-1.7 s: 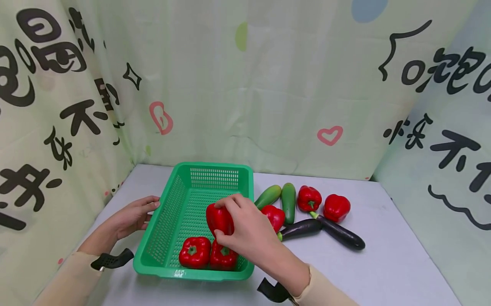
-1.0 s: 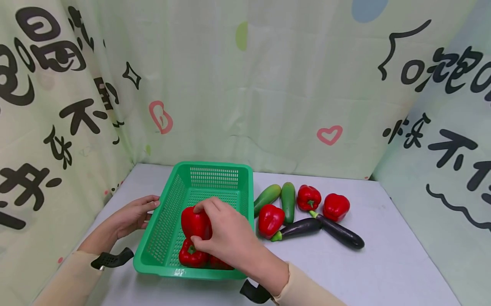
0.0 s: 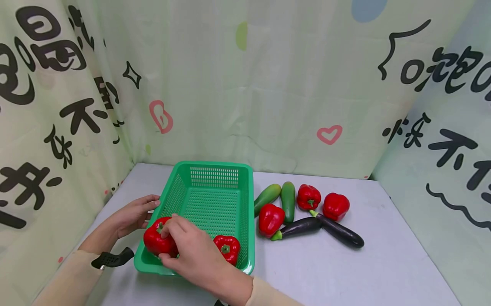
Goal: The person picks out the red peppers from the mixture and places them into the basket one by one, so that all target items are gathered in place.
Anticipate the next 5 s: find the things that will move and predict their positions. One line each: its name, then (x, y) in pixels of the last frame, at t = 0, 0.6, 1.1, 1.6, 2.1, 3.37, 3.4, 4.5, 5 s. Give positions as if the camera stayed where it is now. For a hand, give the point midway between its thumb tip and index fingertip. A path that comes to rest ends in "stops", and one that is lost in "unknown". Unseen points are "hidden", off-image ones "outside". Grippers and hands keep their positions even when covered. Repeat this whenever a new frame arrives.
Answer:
red bell pepper: (160, 238) (159, 243) (165, 249) stops
right hand: (169, 243) (170, 247) (173, 256) (174, 250) (184, 236) (272, 207) (275, 207) (281, 215) (281, 217)

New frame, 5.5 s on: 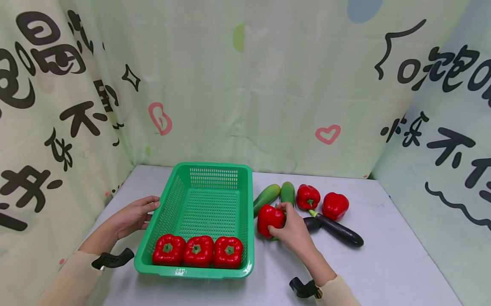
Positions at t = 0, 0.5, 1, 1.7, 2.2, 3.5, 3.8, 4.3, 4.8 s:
red bell pepper: (270, 220) (270, 215) (267, 211) (264, 198) (253, 197) (230, 225) stops
right hand: (280, 216) (279, 211) (275, 210) (272, 201) (262, 199) (243, 225) stops

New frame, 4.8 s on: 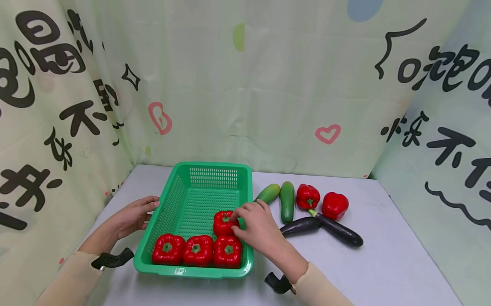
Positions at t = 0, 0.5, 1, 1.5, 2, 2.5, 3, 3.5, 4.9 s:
red bell pepper: (308, 197) (308, 197) (308, 197) (308, 197) (308, 194) (306, 194) (307, 194) (307, 192) (301, 190)
right hand: (240, 223) (247, 216) (266, 207) (285, 198) (309, 191) (312, 193) (313, 193) (314, 191) (306, 186)

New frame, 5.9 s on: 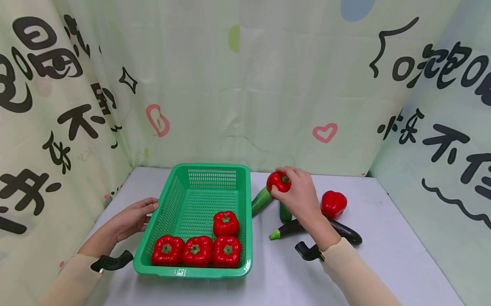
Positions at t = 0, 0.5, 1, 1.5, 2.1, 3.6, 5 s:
red bell pepper: (278, 184) (265, 184) (245, 189) (219, 198) (198, 222) (190, 223) (190, 223)
right hand: (281, 181) (267, 180) (249, 183) (224, 192) (209, 213) (237, 207) (317, 196)

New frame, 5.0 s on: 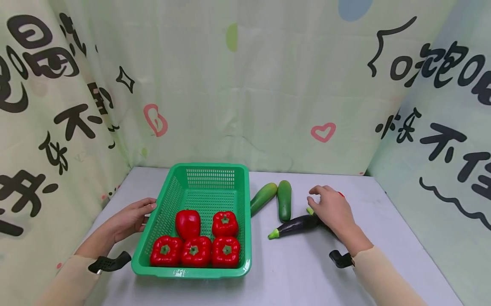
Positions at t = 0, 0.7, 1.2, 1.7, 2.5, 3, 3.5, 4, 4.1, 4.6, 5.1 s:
red bell pepper: (338, 201) (348, 208) (353, 211) (350, 208) (319, 191) (276, 188) (223, 197) (207, 210) (207, 210) (200, 214) (200, 213)
right hand: (315, 195) (350, 195) (356, 205) (354, 202) (325, 192) (282, 186) (233, 197) (218, 212) (217, 212) (203, 217) (207, 213)

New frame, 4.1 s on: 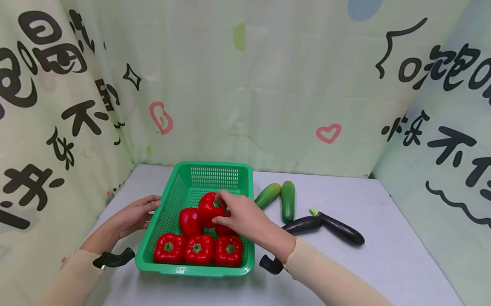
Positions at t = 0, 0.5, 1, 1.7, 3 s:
left hand: (173, 201) (173, 201) (178, 198) (197, 216) unknown
right hand: (220, 211) (207, 215) (210, 212) (210, 212) unknown

